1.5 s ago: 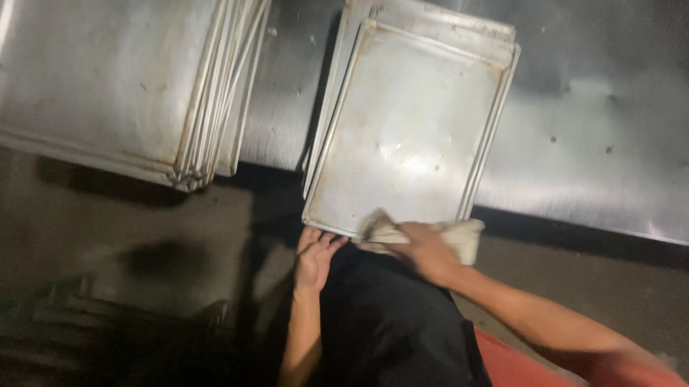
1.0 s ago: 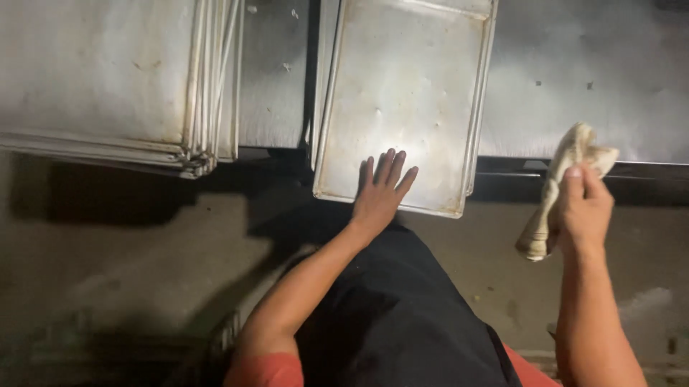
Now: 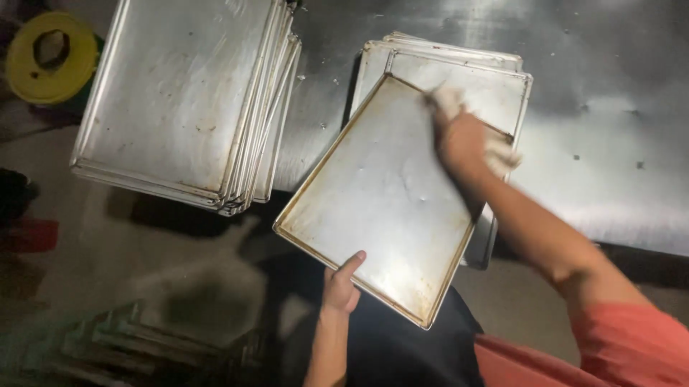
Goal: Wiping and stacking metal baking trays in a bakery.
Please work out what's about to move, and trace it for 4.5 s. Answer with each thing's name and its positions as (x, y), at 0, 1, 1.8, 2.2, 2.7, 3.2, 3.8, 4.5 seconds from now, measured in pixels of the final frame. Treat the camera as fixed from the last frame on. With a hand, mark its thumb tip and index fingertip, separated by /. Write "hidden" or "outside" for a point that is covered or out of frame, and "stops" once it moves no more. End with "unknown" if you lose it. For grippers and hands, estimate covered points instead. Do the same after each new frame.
beige wiping cloth: (468, 127) (561, 194) (420, 183) (390, 219) (452, 87) (415, 62) (374, 217) (513, 203)
metal baking tray with brown edges: (390, 199) (171, 152) (180, 126) stops
metal baking tray with speckled center: (479, 97) (479, 97) (479, 97) (417, 150) (425, 156) (421, 151) (428, 139) (425, 151)
left hand: (355, 257)/(350, 235) (213, 262)/(196, 248) (368, 248)/(370, 249) (383, 238)/(381, 225) (382, 250)/(381, 242) (378, 243)/(377, 233) (384, 236)/(385, 219) (386, 243)/(364, 229)
right hand: (436, 127)/(437, 121) (546, 194)/(563, 161) (413, 190)/(413, 173) (390, 238)/(374, 210) (438, 106)/(438, 89) (411, 73)/(397, 51) (367, 232)/(367, 217) (494, 196)/(497, 181)

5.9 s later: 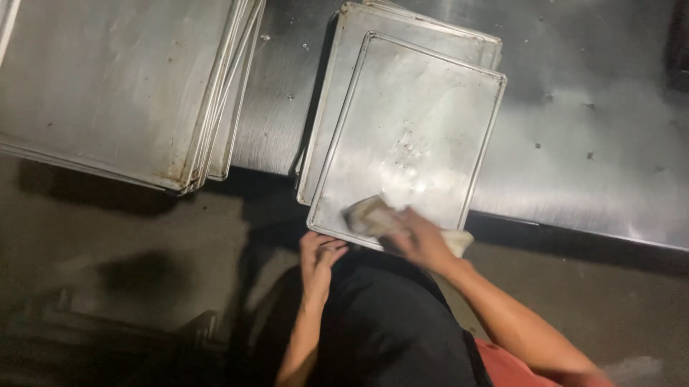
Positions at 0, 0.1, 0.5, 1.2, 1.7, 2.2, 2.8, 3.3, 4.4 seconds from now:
beige wiping cloth: (393, 224) (447, 206) (587, 295) (358, 182) (333, 179) (362, 144) (531, 202) (493, 173) (468, 42)
metal baking tray with speckled center: (409, 148) (413, 149) (421, 158) (362, 134) (376, 157) (393, 177) (79, 24) (87, 44) (87, 44)
metal baking tray with dented center: (350, 54) (350, 54) (350, 54) (350, 54) (350, 54) (350, 54) (350, 54) (350, 54) (388, 132)
left hand: (340, 252)/(334, 230) (336, 253)/(325, 233) (386, 244)/(420, 221) (312, 203)/(335, 182) (353, 239)/(344, 209) (362, 249)/(353, 221) (71, 187)/(23, 139) (253, 252)/(255, 228) (348, 235)/(348, 224)
right hand: (397, 235)/(391, 219) (454, 220)/(455, 214) (584, 291)/(601, 281) (350, 197)/(337, 172) (356, 178)/(340, 158) (365, 158)/(349, 136) (537, 201)/(555, 184) (471, 184)/(511, 158) (456, 53)/(452, 31)

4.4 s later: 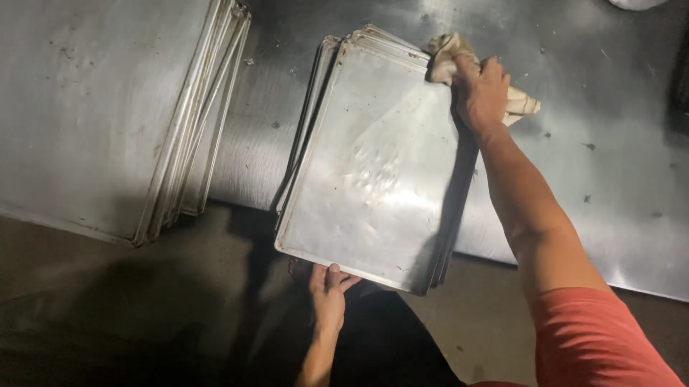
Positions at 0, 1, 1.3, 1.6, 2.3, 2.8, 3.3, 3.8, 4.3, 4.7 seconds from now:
beige wiping cloth: (468, 73) (344, 58) (313, 151) (387, 257) (489, 130) (332, 236) (369, 54) (435, 253) (581, 334) (329, 244)
metal baking tray with dented center: (379, 167) (381, 150) (387, 124) (387, 148) (384, 158) (398, 155) (406, 161) (395, 186) (390, 104) (363, 137)
left hand: (335, 264)/(336, 252) (336, 236)/(334, 225) (342, 216)/(333, 203) (330, 231)/(330, 219) (335, 242)/(309, 230) (333, 252)/(321, 238) (332, 251)/(311, 237) (328, 290)/(311, 267) (340, 209)/(358, 200) (287, 225)/(309, 197)
right hand: (455, 83)/(453, 60) (334, 68)/(336, 47) (310, 161)/(319, 153) (375, 263)/(370, 238) (473, 131)/(484, 108) (336, 244)/(317, 234) (366, 74)/(365, 48) (433, 252)/(435, 224) (594, 338)/(618, 322) (325, 262)/(319, 225)

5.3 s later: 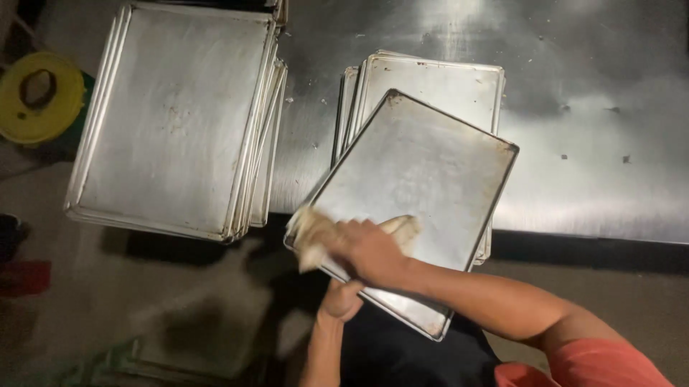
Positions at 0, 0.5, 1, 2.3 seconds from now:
beige wiping cloth: (339, 236) (373, 193) (521, 167) (286, 98)
metal baking tray with dented center: (404, 210) (385, 206) (119, 86) (207, 126)
left hand: (370, 273)/(368, 249) (359, 276)/(353, 251) (137, 210)/(120, 172) (138, 89)/(129, 71)
right hand: (357, 218)/(352, 206) (377, 191)/(360, 166) (531, 155)/(535, 137) (283, 119)/(296, 97)

